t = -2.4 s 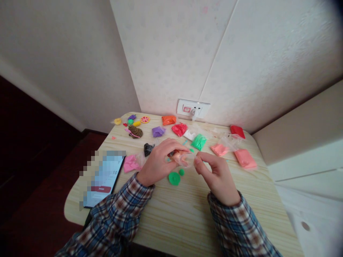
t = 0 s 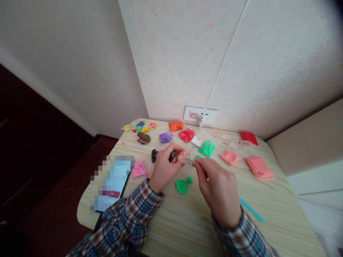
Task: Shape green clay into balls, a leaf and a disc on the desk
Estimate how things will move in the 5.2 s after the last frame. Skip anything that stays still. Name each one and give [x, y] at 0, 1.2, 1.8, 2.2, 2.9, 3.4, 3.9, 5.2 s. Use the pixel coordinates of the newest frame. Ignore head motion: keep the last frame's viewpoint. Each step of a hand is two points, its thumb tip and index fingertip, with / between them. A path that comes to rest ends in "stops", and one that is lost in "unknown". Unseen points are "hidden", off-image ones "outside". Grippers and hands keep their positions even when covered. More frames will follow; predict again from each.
clear bag of peach clay: [185, 157] [184, 152] [186, 150] [187, 150] [189, 160] [189, 161] [195, 178] [181, 152]
thin teal sculpting tool: [194, 162] [192, 154] [200, 150] [202, 152] [203, 162] [203, 159] [207, 180] [188, 166]
dark gray clay lump: [173, 156] [169, 154] [170, 153] [170, 154] [173, 157] [173, 159] [179, 168] hidden
left hand: [189, 159]/[185, 155] [185, 155]/[181, 150] [185, 153]/[184, 146] [186, 154]/[185, 148] [189, 159]/[190, 152] [190, 161]/[192, 156] [197, 179]/[198, 175] [178, 145]/[182, 148]
right hand: [197, 163]/[194, 171] [194, 156]/[194, 163] [202, 154]/[197, 157] [206, 157]/[204, 164] [213, 166]/[208, 167] [217, 161]/[216, 175] [210, 176]/[211, 191] [190, 167]/[189, 172]

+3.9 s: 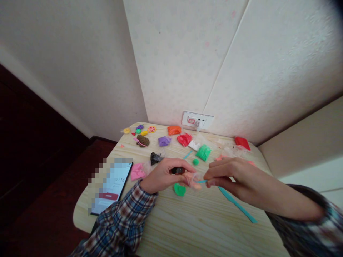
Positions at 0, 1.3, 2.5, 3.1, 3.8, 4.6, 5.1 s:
clear bag of peach clay: [193, 180] [180, 155] [185, 164] [191, 166] [194, 170] [189, 179] [190, 205]
thin teal sculpting tool: [204, 181] [187, 168] [203, 163] [202, 169] [200, 170] [203, 168] [205, 191]
dark gray clay lump: [177, 171] hidden [177, 164] [175, 164] [179, 170] [174, 166] [183, 183]
left hand: [194, 181]/[195, 177] [177, 148]/[180, 152] [191, 165]/[189, 162] [194, 168]/[190, 163] [197, 173]/[192, 168] [193, 170]/[190, 171] [202, 202]/[195, 195]
right hand: [207, 178]/[208, 191] [188, 170]/[187, 174] [215, 164]/[213, 177] [208, 169]/[204, 177] [199, 171]/[195, 179] [213, 171]/[207, 173] [210, 182]/[218, 202]

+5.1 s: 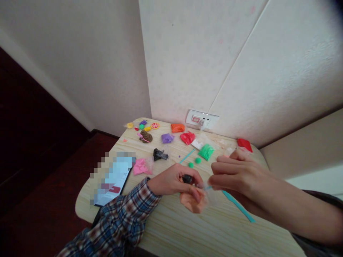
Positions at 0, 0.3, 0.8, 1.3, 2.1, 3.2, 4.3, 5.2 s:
clear bag of peach clay: [194, 201] [195, 218] [192, 204] [189, 158] [191, 170] [194, 171] [194, 170] [228, 157]
thin teal sculpting tool: [209, 188] [212, 205] [240, 179] [268, 151] [217, 160] [218, 165] [217, 162] [249, 152]
dark gray clay lump: [187, 179] [190, 190] [183, 178] [175, 152] [178, 159] [179, 161] [178, 160] [183, 153]
small piece of peach clay: hidden hidden [236, 198] [265, 138] [210, 149] [208, 154] [209, 152] [242, 141]
left hand: [206, 199]/[198, 192] [205, 219]/[199, 209] [200, 206]/[198, 193] [192, 155]/[189, 152] [197, 162]/[195, 164] [199, 166]/[196, 166] [196, 161]/[192, 163] [190, 157]/[194, 150]
right hand: [215, 180]/[222, 199] [212, 201]/[215, 215] [235, 193]/[229, 205] [254, 161]/[243, 153] [198, 166]/[205, 173] [202, 168]/[202, 172] [200, 164]/[200, 169] [239, 151]/[238, 152]

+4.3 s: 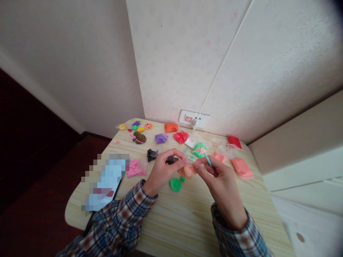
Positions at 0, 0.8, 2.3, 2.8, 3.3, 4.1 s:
clear bag of peach clay: [188, 169] [220, 155] [214, 148] stops
thin teal sculpting tool: [208, 160] [238, 149] [209, 157] [217, 169] [225, 175] [225, 175]
dark gray clay lump: [171, 160] [176, 153] [179, 158] [179, 160] [179, 161] [187, 165]
small piece of peach clay: [201, 151] [232, 139] [183, 161] [177, 163] [176, 164] [189, 164]
left hand: [189, 160]/[185, 162] [183, 156]/[187, 149] [186, 155]/[192, 157] [182, 149]/[179, 161] [180, 149]/[188, 152] [196, 171]/[195, 157]
right hand: [193, 163]/[193, 168] [229, 148]/[228, 150] [211, 157]/[202, 163] [222, 167]/[220, 166] [180, 165]/[185, 167] [191, 161]/[192, 176]

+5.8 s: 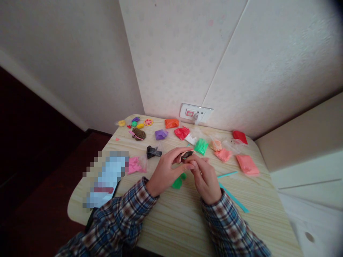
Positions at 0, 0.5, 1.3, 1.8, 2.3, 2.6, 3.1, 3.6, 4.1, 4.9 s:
dark gray clay lump: [186, 156] [188, 161] [189, 159] [184, 162] [184, 157] [183, 159] [189, 173] [187, 161] [187, 160] [184, 161]
small piece of peach clay: [185, 153] [189, 161] [194, 158] [186, 163] [185, 155] [185, 157] [190, 169] [185, 157] [188, 159] [186, 160]
left hand: [194, 164]/[193, 151] [188, 163]/[193, 154] [192, 164]/[197, 157] [187, 156]/[188, 159] [190, 159]/[190, 151] [188, 162]/[187, 164] [193, 164]/[188, 175] [190, 161]/[188, 161] [193, 164]/[197, 162] [183, 156]/[191, 149]
right hand: [190, 160]/[184, 169] [181, 163]/[185, 167] [190, 159]/[190, 169] [189, 163]/[190, 175] [188, 163]/[186, 172] [196, 164]/[191, 169] [190, 164]/[191, 178] [192, 161]/[192, 173] [186, 163]/[193, 173] [181, 164]/[183, 171]

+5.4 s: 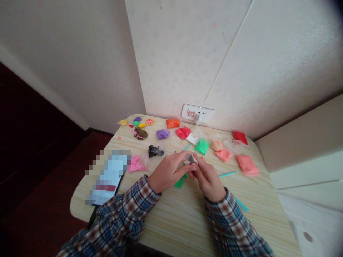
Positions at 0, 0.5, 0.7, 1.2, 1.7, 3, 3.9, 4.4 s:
dark gray clay lump: [189, 159] [192, 165] [191, 161] [183, 154] [191, 159] [189, 164] [189, 159] [198, 157]
left hand: [195, 165]/[195, 157] [188, 168]/[190, 175] [196, 169]/[205, 167] [190, 154]/[197, 158] [188, 169]/[195, 155] [191, 158]/[194, 157] [187, 157]/[192, 158] [197, 170]/[203, 148]
right hand: [191, 164]/[186, 172] [189, 168]/[191, 166] [202, 160]/[196, 156] [196, 164]/[186, 152] [188, 163]/[193, 174] [196, 165]/[190, 180] [183, 167]/[188, 168] [199, 156]/[195, 170]

